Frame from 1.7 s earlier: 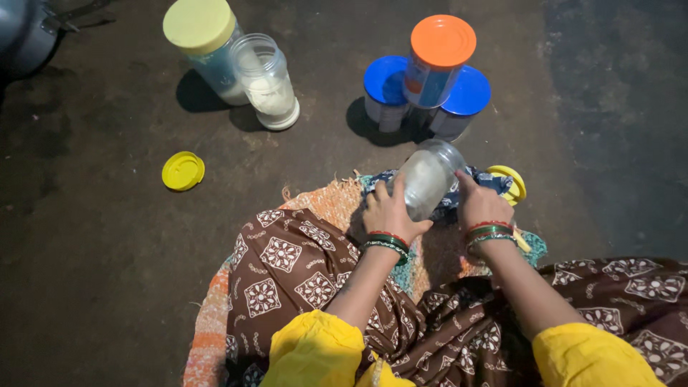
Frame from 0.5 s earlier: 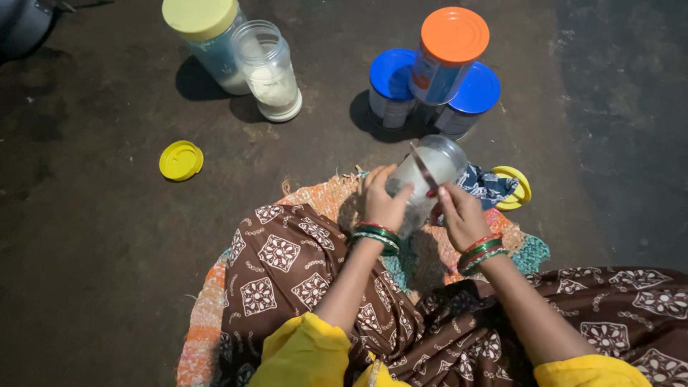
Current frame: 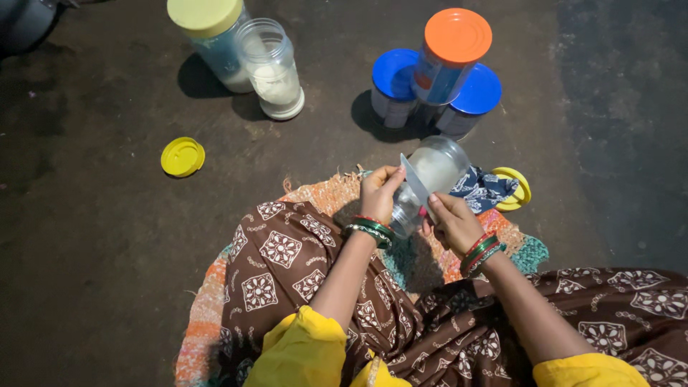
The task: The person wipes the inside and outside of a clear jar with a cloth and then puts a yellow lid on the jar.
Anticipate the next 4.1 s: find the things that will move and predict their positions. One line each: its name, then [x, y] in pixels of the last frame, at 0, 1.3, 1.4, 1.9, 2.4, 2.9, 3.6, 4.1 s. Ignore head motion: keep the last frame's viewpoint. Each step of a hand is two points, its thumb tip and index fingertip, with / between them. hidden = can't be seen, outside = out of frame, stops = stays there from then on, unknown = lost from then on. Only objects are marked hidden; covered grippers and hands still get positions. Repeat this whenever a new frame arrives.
clear empty plastic jar: [427, 184] [425, 176] [418, 172] [341, 126] [350, 152] [355, 162] [359, 188] [365, 185]
knife with yellow handle: [428, 202] [464, 196] [461, 196] [473, 220] [427, 259] stops
navy patterned cloth: [476, 190] [476, 190] [476, 190] [476, 190] [476, 190] [420, 193] [338, 188] [362, 184]
left hand: [402, 171]/[408, 174] [408, 191]/[412, 191] [395, 188]/[404, 186] [287, 135]/[298, 137] [297, 142]/[316, 152] [303, 143]/[321, 154] [333, 152]/[347, 175] [355, 153]/[354, 175]
right hand: [432, 197]/[423, 215] [452, 190]/[458, 194] [452, 191]/[461, 201] [449, 214]/[478, 212] [436, 218]/[450, 203] [483, 145]/[486, 139] [349, 189]/[349, 164] [372, 157]/[375, 160]

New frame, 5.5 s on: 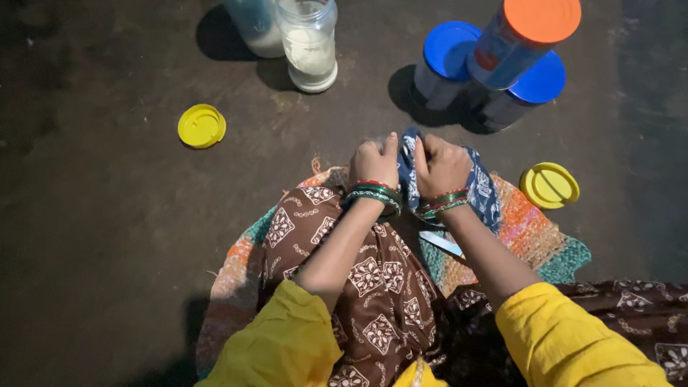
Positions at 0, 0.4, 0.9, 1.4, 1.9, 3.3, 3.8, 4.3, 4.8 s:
clear empty plastic jar: [400, 172] [398, 171] [421, 176] [410, 171] [414, 172] [419, 175] stops
navy patterned cloth: [457, 183] [457, 182] [521, 195] [471, 187] [475, 191] [464, 181] [465, 181] [465, 181] [473, 187]
right hand: [416, 141]/[425, 155] [415, 138]/[422, 151] [558, 150]/[566, 167] [422, 146]/[424, 134] [447, 136]/[445, 149] [439, 179]/[452, 164] [438, 178]/[452, 166] [438, 178]/[450, 168] [471, 161]/[464, 156]

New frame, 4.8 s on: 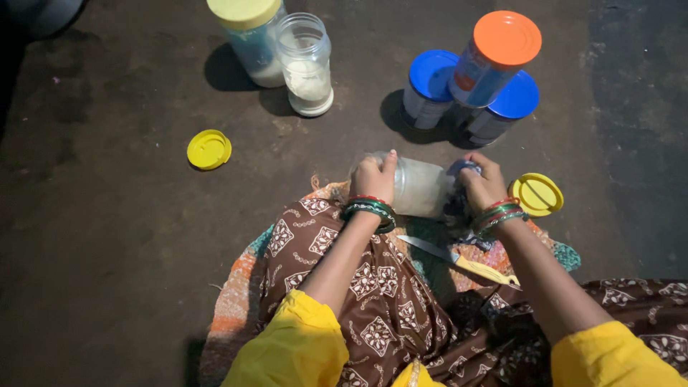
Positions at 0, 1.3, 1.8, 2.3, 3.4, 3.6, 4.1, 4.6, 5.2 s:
clear empty plastic jar: [413, 188] [419, 188] [421, 180] [396, 182] [416, 171] [413, 170] [405, 179] [405, 176] [415, 181]
navy patterned cloth: [462, 196] [473, 194] [483, 168] [462, 187] [499, 182] [485, 167] [465, 184] [467, 188] [496, 183]
left hand: [394, 151]/[382, 171] [413, 159]/[402, 177] [417, 165]/[410, 183] [389, 147]/[384, 166] [418, 168]/[418, 182] [415, 172]/[416, 184] [397, 140]/[390, 169] [395, 144]/[389, 167] [396, 158]/[394, 175]
right hand: [457, 172]/[451, 168] [516, 158]/[487, 156] [530, 130]/[500, 133] [401, 163]/[401, 145] [554, 150]/[537, 154] [507, 133]/[502, 131] [411, 149]/[403, 142] [425, 150]/[412, 144] [556, 145]/[531, 146]

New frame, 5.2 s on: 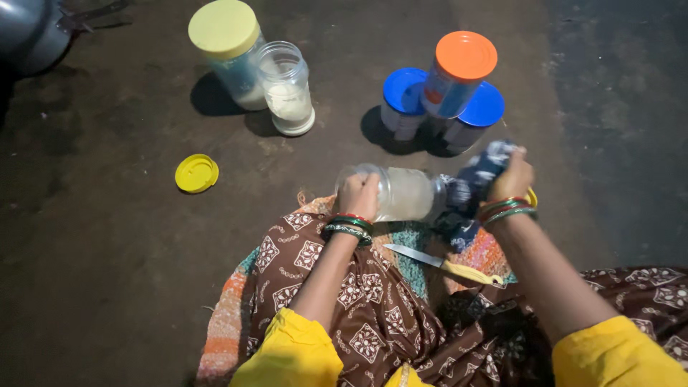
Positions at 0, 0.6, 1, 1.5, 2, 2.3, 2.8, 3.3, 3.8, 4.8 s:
clear empty plastic jar: [394, 195] [388, 193] [392, 197] [406, 198] [405, 201] [402, 198] [406, 203] [408, 191] [397, 194] [402, 203]
navy patterned cloth: [473, 191] [446, 199] [451, 203] [477, 206] [437, 184] [450, 192] [457, 198] [483, 194] [455, 200] [433, 207]
left hand: [375, 173]/[375, 190] [385, 166]/[378, 185] [389, 168]/[381, 187] [406, 183]/[405, 196] [403, 178]/[398, 205] [401, 176]/[390, 189] [398, 184]/[401, 194] [402, 198]/[405, 195] [397, 175]/[394, 195] [392, 179]/[393, 190]
right hand: [523, 153]/[501, 155] [392, 178]/[390, 162] [402, 177]/[399, 167] [526, 178]/[514, 186] [422, 167]/[425, 158] [413, 174]/[411, 170] [421, 174]/[419, 177] [527, 157]/[518, 170] [405, 169]/[402, 159] [431, 188]/[432, 185]

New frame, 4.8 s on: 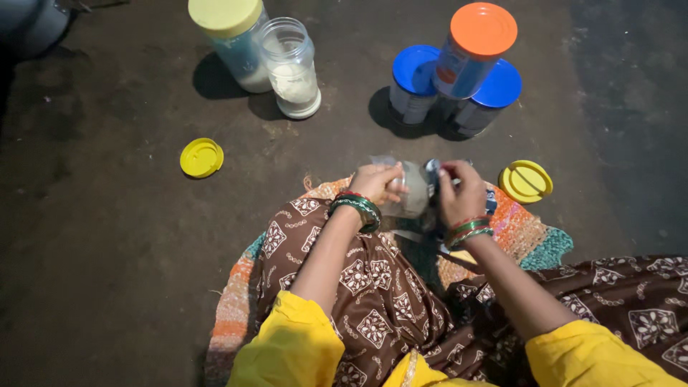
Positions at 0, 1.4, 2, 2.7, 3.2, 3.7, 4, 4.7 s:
clear empty plastic jar: [409, 189] [406, 185] [417, 188] [412, 185] [415, 194] [418, 194] [426, 193] [421, 176]
navy patterned cloth: [441, 193] [470, 189] [487, 177] [450, 167] [456, 169] [453, 176] [459, 174] [465, 182]
left hand: [398, 164]/[399, 176] [403, 163]/[400, 173] [405, 181]/[407, 179] [412, 170]/[407, 185] [425, 182]/[421, 197] [431, 194]/[429, 194] [431, 192]/[429, 201] [444, 204]/[437, 193]
right hand: [438, 174]/[440, 171] [417, 161]/[418, 159] [517, 146]/[512, 153] [435, 179]/[431, 170] [452, 184]/[452, 176] [460, 175]/[468, 159] [438, 181]/[434, 162] [489, 158]/[481, 166]

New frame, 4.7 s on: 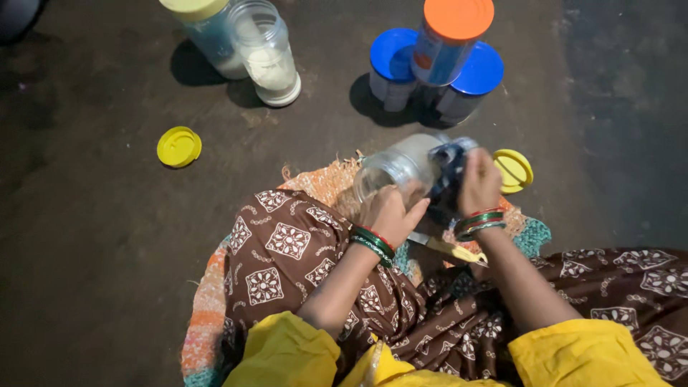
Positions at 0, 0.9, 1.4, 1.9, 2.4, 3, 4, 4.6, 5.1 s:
clear empty plastic jar: [402, 172] [399, 180] [401, 179] [400, 179] [397, 180] [403, 181] [401, 191] stops
navy patterned cloth: [449, 177] [428, 165] [453, 181] [430, 185] [443, 176] [459, 185] [438, 184] [444, 179] [443, 172]
left hand: [425, 201]/[419, 189] [402, 177]/[407, 184] [401, 177]/[406, 198] [404, 177]/[408, 196] [401, 175]/[409, 186] [416, 191]/[415, 186] [405, 179]/[413, 184] [409, 177]/[420, 186] [411, 181]/[422, 186]
right hand: [474, 153]/[467, 160] [415, 178]/[410, 149] [473, 144]/[463, 153] [448, 157]/[455, 141] [415, 175]/[406, 153] [494, 138]/[485, 131] [453, 162]/[447, 155] [412, 182]/[412, 160] [430, 169]/[423, 156]

